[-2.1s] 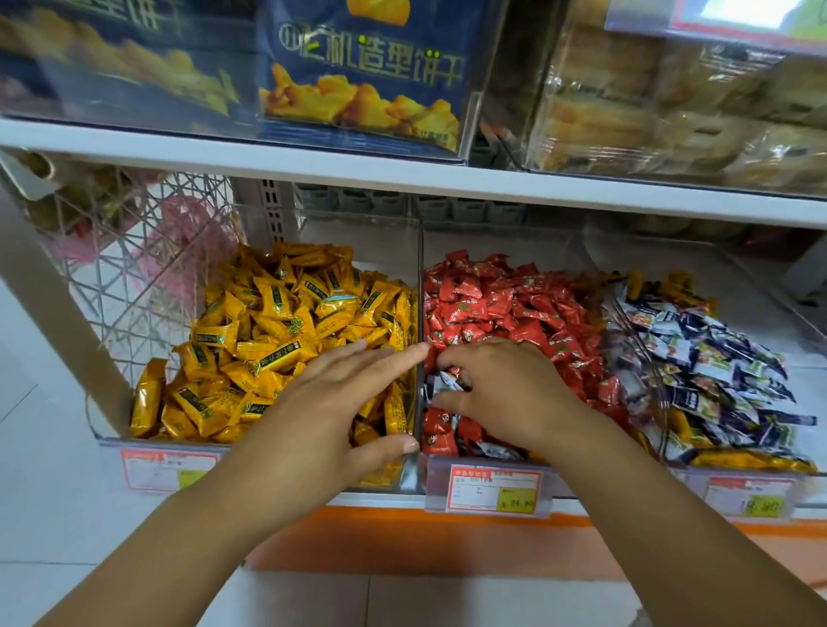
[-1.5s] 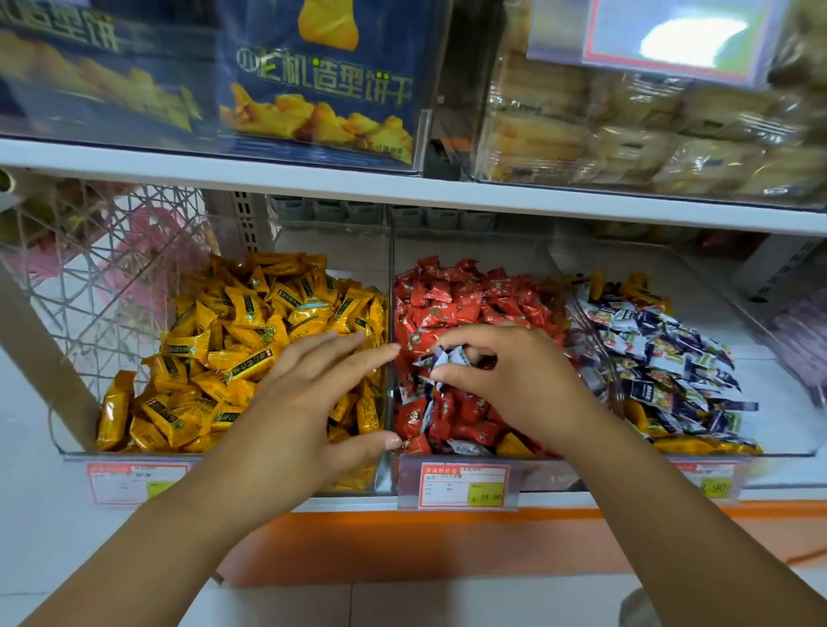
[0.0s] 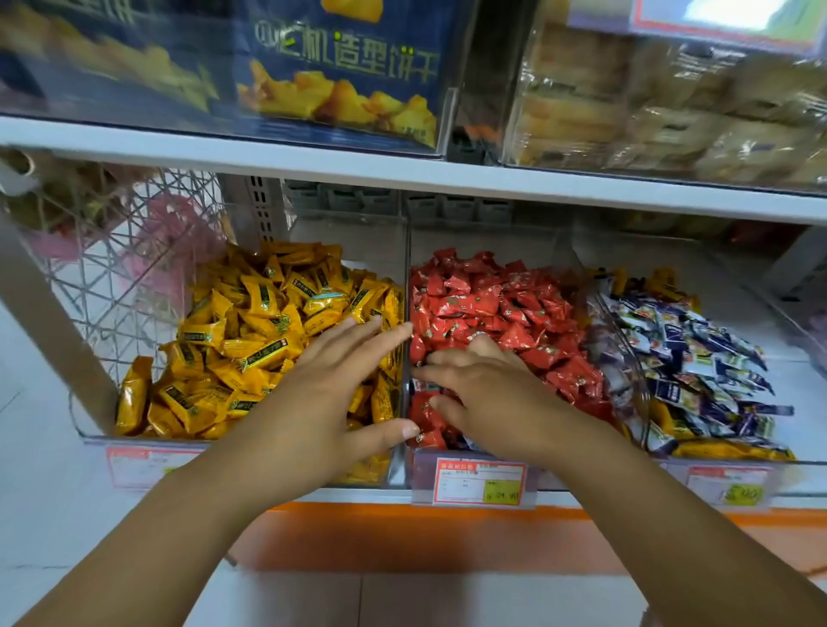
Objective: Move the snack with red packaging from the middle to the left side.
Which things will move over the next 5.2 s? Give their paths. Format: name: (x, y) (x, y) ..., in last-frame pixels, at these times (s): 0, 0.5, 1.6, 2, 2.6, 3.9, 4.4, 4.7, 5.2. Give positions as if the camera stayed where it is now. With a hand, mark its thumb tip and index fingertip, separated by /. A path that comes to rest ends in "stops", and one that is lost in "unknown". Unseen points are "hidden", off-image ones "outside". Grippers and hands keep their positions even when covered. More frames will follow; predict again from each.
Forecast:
bunch of blue-and-white wrapped candies: hidden (441, 362) (491, 360) (656, 321) hidden hidden hidden hidden hidden
yellow wrapped snack: (525, 444) (525, 444) (525, 444) (525, 444) (520, 435) hidden hidden (431, 331) (448, 346)
blue-and-white wrapped candy: hidden hidden hidden hidden hidden hidden (435, 316) (464, 316) (484, 330)
left hand: (422, 437)/(417, 314) (407, 440)/(407, 320) (417, 447)/(421, 323) (428, 426)/(425, 314) (422, 430)/(428, 320) (424, 425)/(435, 326) (421, 427)/(426, 327) (421, 423)/(427, 323) (465, 369)/(453, 324)
right hand: (425, 389)/(403, 359) (428, 372)/(418, 354) (493, 364)/(472, 353) (637, 329)/(652, 291) (509, 434)/(503, 413) (446, 311)/(451, 310) (425, 331)/(428, 307) (440, 338)/(434, 323) (453, 352)/(444, 334)

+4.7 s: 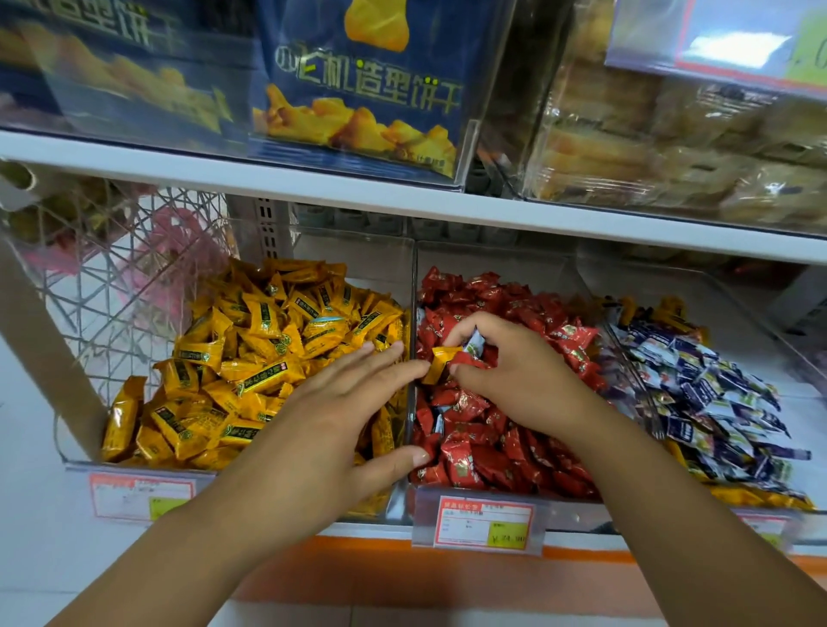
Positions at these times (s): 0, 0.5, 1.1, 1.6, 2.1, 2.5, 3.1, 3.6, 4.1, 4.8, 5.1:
yellow wrapped snack: (442, 362) (457, 380) hidden hidden hidden hidden hidden hidden hidden hidden hidden
blue-and-white wrapped candy: (474, 344) (496, 362) (521, 346) hidden hidden hidden hidden hidden hidden hidden hidden
yellow wrapped snack: hidden hidden hidden (529, 384) (529, 384) (508, 364) (460, 340) hidden hidden hidden hidden
yellow wrapped snack: hidden hidden hidden hidden hidden (493, 387) (493, 387) (483, 380) (464, 315) hidden hidden
left hand: (430, 463)/(438, 353) (477, 404)/(463, 354) (404, 342)/(378, 286) (453, 412)/(440, 329) (433, 427)/(431, 333) (437, 431)/(432, 337) (466, 359)/(449, 327) (412, 354)/(411, 317) (453, 334)/(450, 297) (432, 394)/(436, 325) (433, 402)/(437, 331)
right hand: (448, 366)/(443, 350) (462, 384)/(455, 364) (518, 352)/(505, 308) (600, 328)/(586, 306) (534, 384)/(496, 346) (493, 358)/(497, 330) (475, 341)/(488, 340) (467, 383)/(474, 373) (504, 320)/(493, 292) (487, 358)/(473, 339) (474, 416)/(452, 361)

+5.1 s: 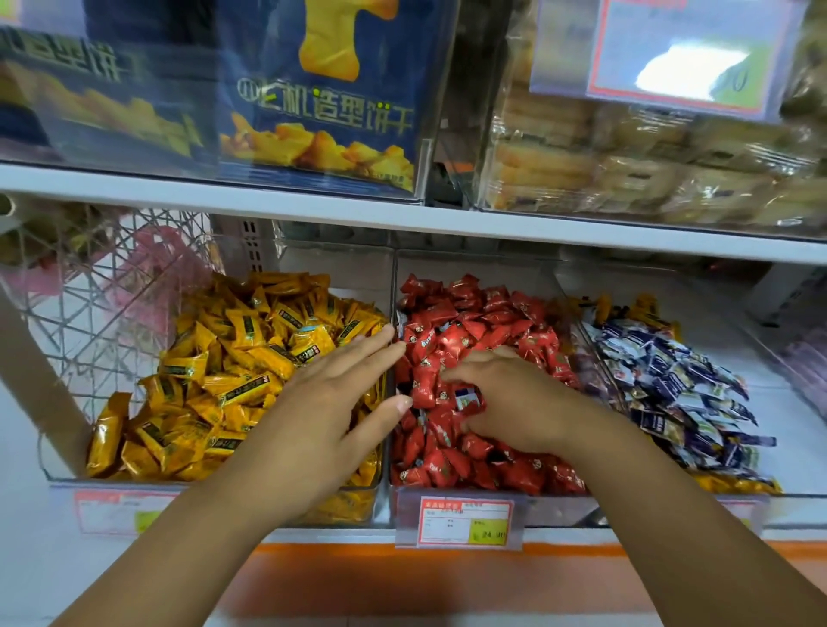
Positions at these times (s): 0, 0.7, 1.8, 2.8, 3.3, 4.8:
blue-and-white wrapped candy: (467, 399) (484, 389) (436, 405) (658, 337) hidden hidden
left hand: (408, 401)/(413, 334) (418, 398)/(408, 327) (405, 410)/(406, 342) (412, 426)/(405, 323) (412, 447)/(406, 328) (404, 459)/(411, 337)
right hand: (455, 416)/(433, 363) (460, 403)/(450, 396) (416, 429)/(418, 403) (632, 328)/(641, 320) (434, 423)/(417, 391) (438, 398)/(428, 365)

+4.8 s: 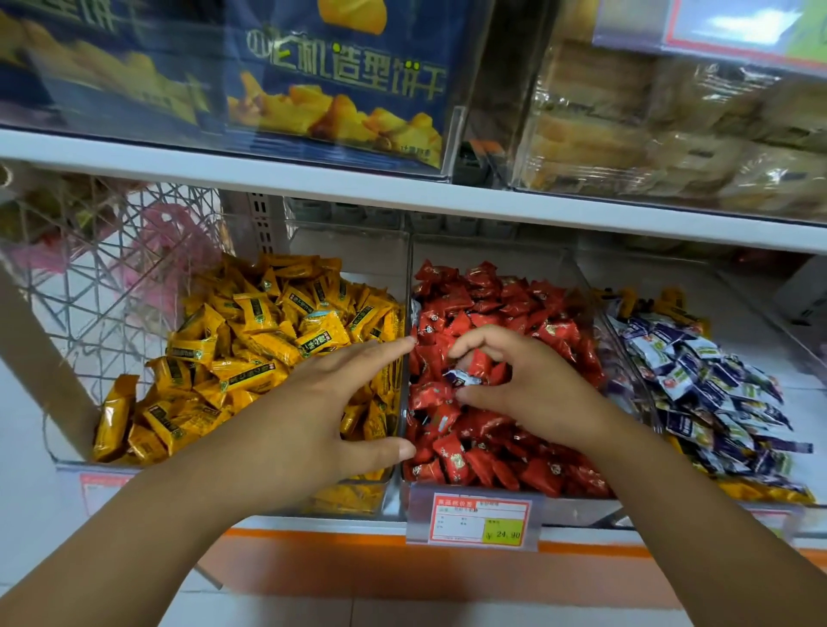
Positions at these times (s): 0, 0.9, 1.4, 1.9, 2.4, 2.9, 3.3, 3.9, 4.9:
bunch of blue-and-white wrapped candies: (463, 378) (429, 324) (448, 340) (456, 365) (486, 351) (607, 317) hidden hidden hidden
bunch of blue-and-white wrapped candies: hidden hidden hidden (470, 319) (470, 319) (470, 319) (470, 319) (455, 320) (446, 354)
left hand: (420, 458)/(430, 329) (423, 451)/(431, 323) (420, 455)/(430, 326) (421, 456)/(429, 327) (417, 460)/(431, 329) (441, 465)/(441, 331) (434, 417)/(435, 323) (445, 428)/(431, 322) (432, 422)/(426, 315)
right hand: (454, 392)/(445, 357) (430, 325)/(410, 275) (440, 344)/(426, 332) (454, 365)/(434, 357) (479, 356)/(463, 352) (589, 308)/(568, 287) (625, 345)/(622, 313) (470, 325)/(460, 304) (438, 355)/(415, 354)

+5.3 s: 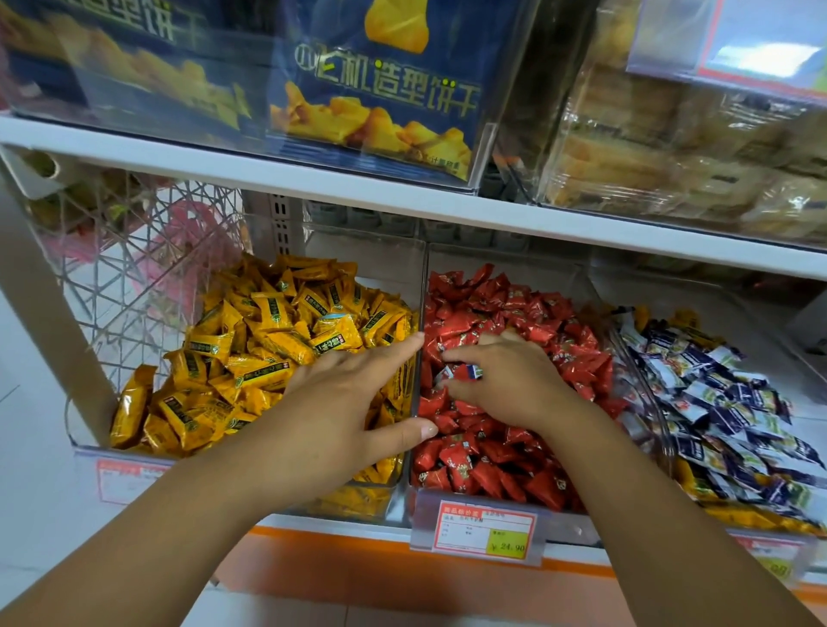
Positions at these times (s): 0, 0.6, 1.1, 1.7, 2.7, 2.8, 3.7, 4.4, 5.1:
bunch of blue-and-white wrapped candies: (461, 372) (490, 356) (540, 339) hidden hidden hidden hidden hidden hidden
yellow wrapped snack: hidden hidden (499, 346) (498, 348) (490, 345) (492, 363) hidden hidden hidden
blue-and-white wrapped candy: hidden hidden hidden hidden hidden (489, 381) (484, 372) (533, 333) hidden
left hand: (436, 428)/(438, 323) (435, 432)/(436, 329) (445, 433)/(435, 329) (448, 422)/(441, 325) (447, 413)/(435, 314) (445, 415)/(434, 316) (439, 421)/(437, 322) (453, 420)/(450, 328) (457, 433)/(453, 340)
right hand: (437, 378)/(437, 348) (445, 373)/(459, 370) (524, 326)/(527, 329) (500, 341)/(493, 311) (475, 367)/(459, 312) (499, 379)/(486, 331) (481, 395)/(455, 344) (519, 329)/(498, 319) (491, 391)/(496, 331)

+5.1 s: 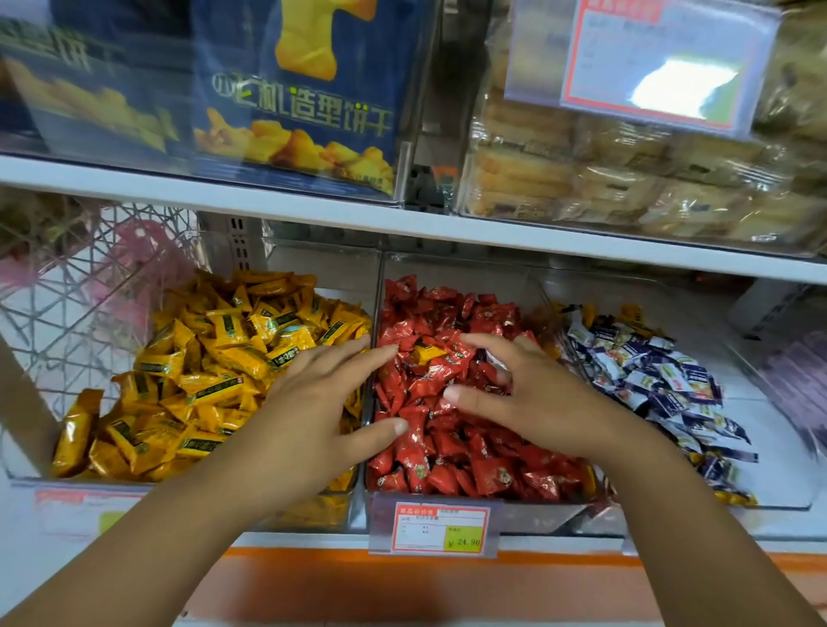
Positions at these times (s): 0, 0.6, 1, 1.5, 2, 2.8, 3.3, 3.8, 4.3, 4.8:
yellow wrapped snack: (429, 353) (445, 349) (413, 345) (404, 355) (249, 338) stops
red wrapped candy: hidden (421, 354) (396, 360) hidden hidden hidden hidden hidden hidden hidden
blue-and-white wrapped candy: hidden hidden (466, 355) (472, 359) (605, 329) hidden hidden hidden hidden hidden
bunch of blue-and-white wrapped candies: hidden hidden hidden hidden hidden hidden (406, 381) (409, 388) (412, 384) (409, 399)
left hand: (408, 431)/(407, 343) (388, 406)/(388, 323) (404, 375)/(406, 329) (405, 371)/(418, 321) (410, 369)/(395, 307) (384, 422)/(393, 331) (383, 432)/(394, 338) (381, 436)/(385, 334) stops
right hand: (446, 389)/(452, 332) (417, 346)/(421, 336) (415, 354)/(406, 336) (424, 362)/(407, 338) (577, 314)/(589, 315) (440, 362)/(435, 328) (435, 384)/(427, 363) (401, 392)/(388, 369) (409, 388)/(393, 362) (393, 417)/(388, 391)

